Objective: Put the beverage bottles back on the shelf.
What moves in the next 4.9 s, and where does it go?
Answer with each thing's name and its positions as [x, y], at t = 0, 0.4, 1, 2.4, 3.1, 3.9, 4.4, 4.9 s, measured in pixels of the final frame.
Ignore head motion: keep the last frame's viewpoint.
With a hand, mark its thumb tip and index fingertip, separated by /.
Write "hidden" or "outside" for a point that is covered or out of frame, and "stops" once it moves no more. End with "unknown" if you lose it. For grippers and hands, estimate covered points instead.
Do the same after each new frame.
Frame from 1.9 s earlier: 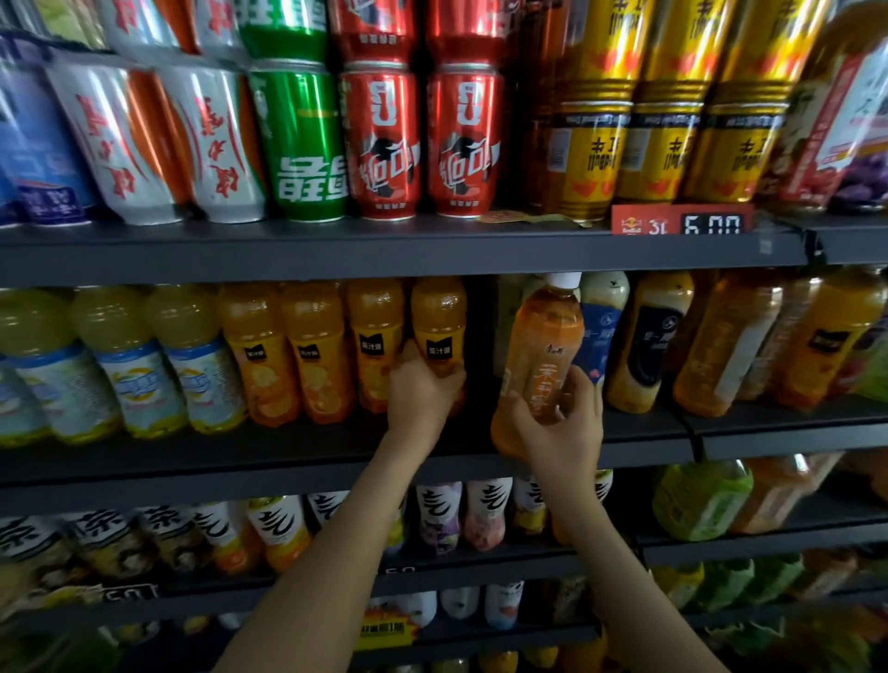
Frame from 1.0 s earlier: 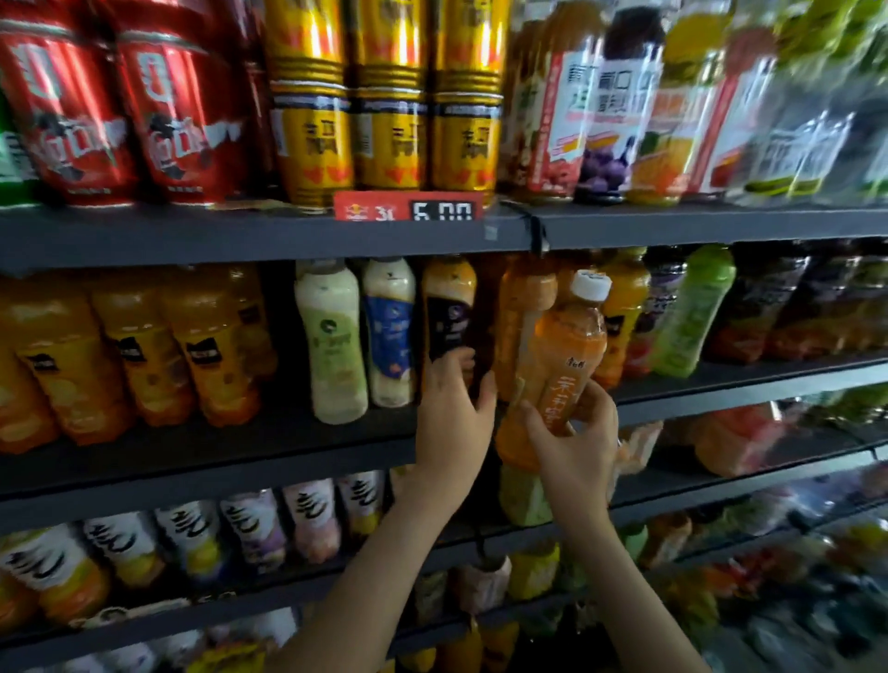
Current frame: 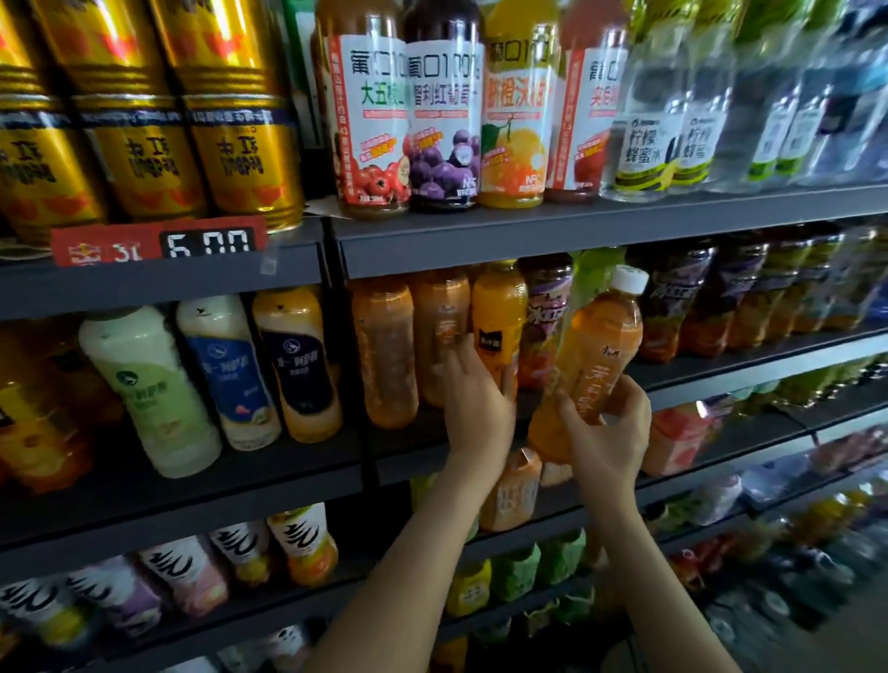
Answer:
amber honey jasmine tea bottle with white cap: [590, 364] [611, 358] [513, 338] [500, 333] stops
orange juice bottle with yellow cap: [498, 322] [501, 321] [420, 359] [63, 400] [81, 384] [152, 422] [76, 392] [72, 384]
left hand: [512, 360]/[471, 334] [522, 344]/[465, 333] [458, 392]/[395, 378] [103, 436]/[33, 427] [118, 417]/[36, 415] [95, 477]/[53, 432] [89, 445]/[41, 420] [158, 436]/[62, 424]
right hand: [560, 389]/[607, 370] [591, 386]/[629, 357] [505, 370]/[542, 331] [106, 451]/[121, 433] [140, 444]/[168, 417] [73, 472]/[128, 469] [68, 443]/[100, 401] [243, 430]/[264, 400]

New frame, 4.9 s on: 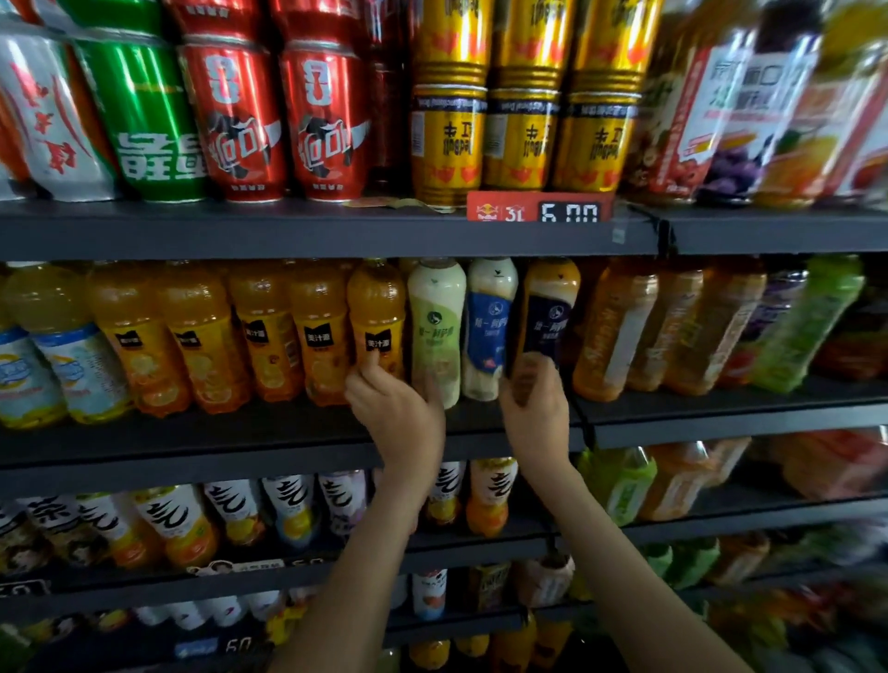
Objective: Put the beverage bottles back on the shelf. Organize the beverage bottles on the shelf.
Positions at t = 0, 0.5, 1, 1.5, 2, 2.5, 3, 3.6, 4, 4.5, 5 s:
orange juice bottle with yellow cap: [377, 322] [386, 349] [386, 349] [386, 349] [386, 349] [386, 349] [386, 349] [386, 349] [386, 349] hidden hidden
green jasmine tea bottle: [809, 323] [809, 323] [809, 323] [809, 323] [805, 318] [850, 318] [837, 319] [794, 320] [765, 321] stops
purple-label iced tea bottle: [763, 322] [763, 322] [763, 322] [763, 322] [763, 322] [751, 308] [761, 311] [784, 324] [805, 331] [854, 318] [832, 309]
purple-label iced tea bottle: hidden hidden hidden hidden hidden hidden hidden [839, 298] [839, 298] outside [873, 306]
left hand: [436, 374]/[376, 352] [623, 357]/[589, 327] [627, 355]/[587, 333] [642, 353]/[581, 327] [744, 383]/[747, 315] [755, 359]/[723, 333] [770, 341]/[724, 324] [800, 350]/[755, 339] [823, 359]/[772, 344] [877, 347]/[819, 338] [848, 338]/[796, 326]
right hand: [503, 379]/[519, 357] [665, 363]/[695, 343] [699, 356]/[726, 338] [696, 350]/[722, 337] [774, 338]/[803, 318] [821, 341]/[838, 329] [809, 346]/[828, 319] [776, 354]/[774, 328] [781, 354]/[774, 328] outside [856, 338]/[876, 326]

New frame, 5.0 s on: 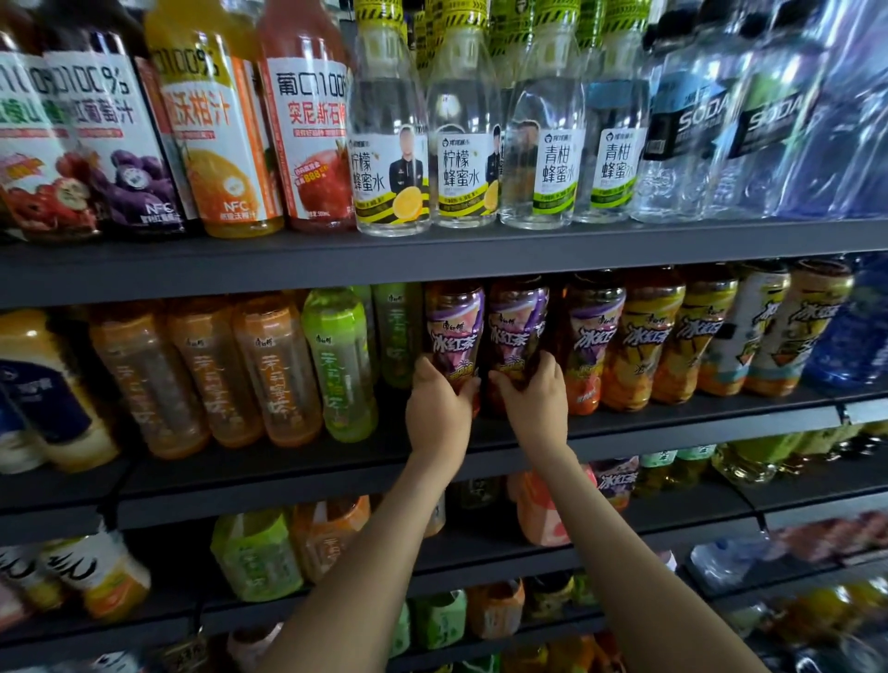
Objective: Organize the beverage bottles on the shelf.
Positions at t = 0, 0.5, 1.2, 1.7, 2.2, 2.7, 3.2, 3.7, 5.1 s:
purple-label iced tea bottle: [591, 341] [591, 341] [578, 331] [576, 334] [560, 337] [577, 332] [586, 346] stops
yellow-label iced tea bottle: [642, 340] [642, 340] [630, 328] [626, 327] [646, 329] [641, 331] [641, 327] [639, 337] [639, 337]
white and yellow label iced tea bottle: [798, 327] [798, 327] [798, 327] [798, 327] [798, 327] [798, 327] [798, 327] [805, 312] [760, 325]
left hand: [473, 373]/[428, 360] [501, 387]/[440, 353] [596, 359]/[541, 343] [599, 359]/[542, 342] [601, 364]/[551, 355] [601, 365]/[546, 346] [656, 375]/[603, 345] [711, 369]/[678, 355] [857, 350]/[833, 333]
right hand: [494, 371]/[534, 354] [519, 378]/[536, 358] [618, 367]/[638, 347] [621, 363]/[635, 351] [633, 369]/[653, 349] [633, 370]/[661, 346] [665, 377]/[694, 351] [764, 355]/[793, 346] [846, 356]/[878, 340]

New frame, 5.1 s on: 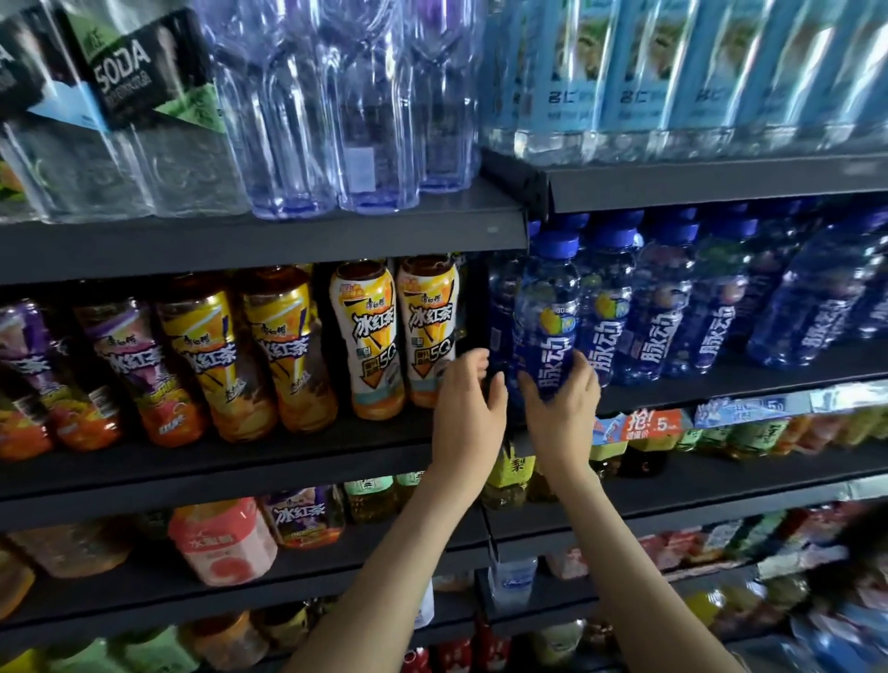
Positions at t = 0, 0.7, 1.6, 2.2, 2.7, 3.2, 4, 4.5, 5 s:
blue Mizone bottle with lemon label: [547, 319] [546, 318] [519, 329] stops
blue Mizone bottle with peach label: [710, 298] [710, 298] [702, 299] [690, 313] stops
small tea bottle with pale green label: hidden hidden hidden hidden hidden [774, 430] [755, 411] stops
small tea bottle with pale green label: hidden hidden hidden hidden hidden [718, 433] [681, 413] [693, 420] [691, 424]
left hand: [499, 372]/[483, 350] [549, 354]/[512, 335] [645, 365]/[595, 299] [700, 367]/[669, 297] [737, 420]/[706, 377] [694, 474]/[662, 453] [692, 442]/[658, 419] [714, 449]/[679, 428] [639, 461]/[625, 437]
right hand: [522, 374]/[569, 354] [614, 363]/[641, 351] [677, 336]/[710, 311] [743, 329]/[749, 311] [798, 407]/[796, 399] [754, 469]/[782, 448] [739, 435]/[769, 428] [733, 446]/[744, 440] [658, 449]/[666, 429]

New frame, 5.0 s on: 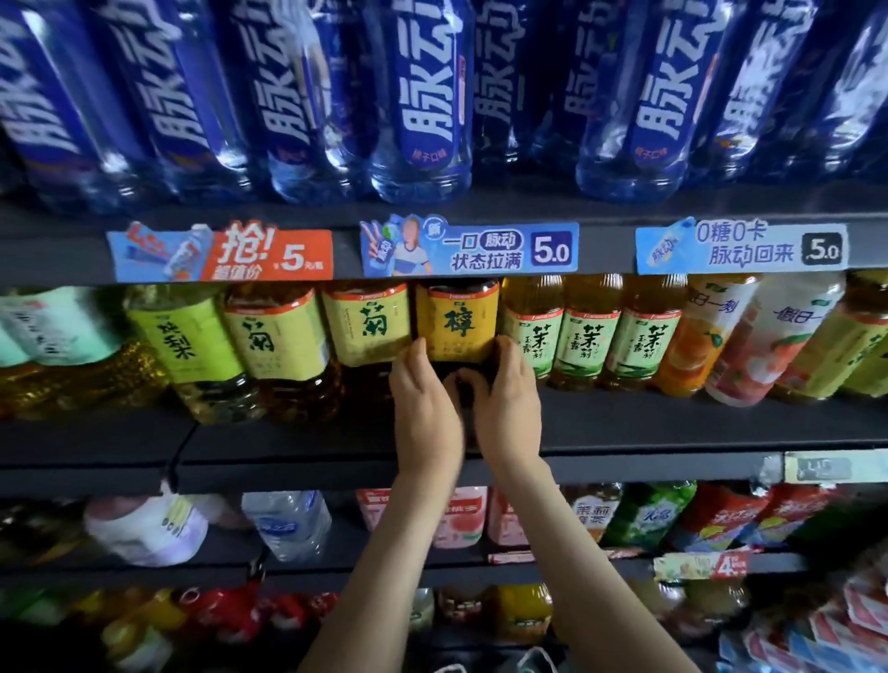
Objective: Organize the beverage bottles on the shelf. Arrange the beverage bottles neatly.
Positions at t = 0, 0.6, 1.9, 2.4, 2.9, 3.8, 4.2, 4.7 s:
large pear drink bottle with lime label: [194, 350] [194, 350] [216, 326] [223, 340] [223, 340] [223, 340] [223, 340] hidden
left hand: [437, 380]/[417, 340] [267, 387]/[145, 380] [261, 371]/[190, 342] [77, 411]/outside [7, 390]/outside outside outside outside
right hand: [469, 364]/[493, 339] [341, 390]/[405, 348] [274, 405]/[322, 366] [88, 424]/[88, 354] [112, 395]/[78, 326] outside outside outside

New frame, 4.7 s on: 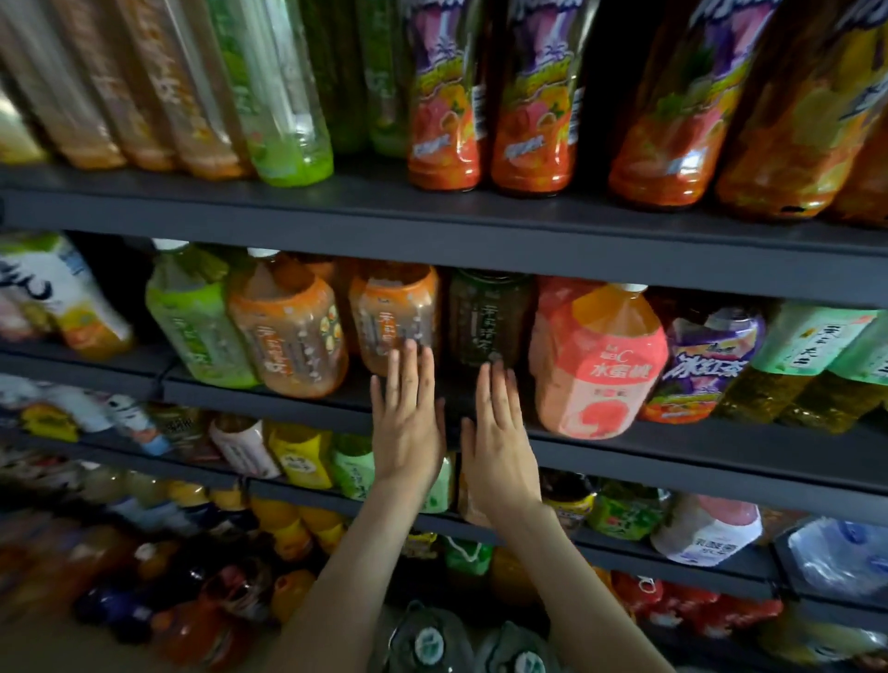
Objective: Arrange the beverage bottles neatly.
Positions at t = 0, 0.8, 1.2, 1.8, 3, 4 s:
left hand: [437, 393]/[418, 347] [281, 381]/[264, 335] [281, 388]/[258, 330] [229, 452]/[199, 377] [53, 426]/[18, 378] [182, 461]/[161, 420]
right hand: [470, 413]/[490, 368] [337, 400]/[337, 336] [319, 418]/[313, 349] [272, 473]/[272, 380] [62, 360]/[104, 329] [186, 487]/[198, 443]

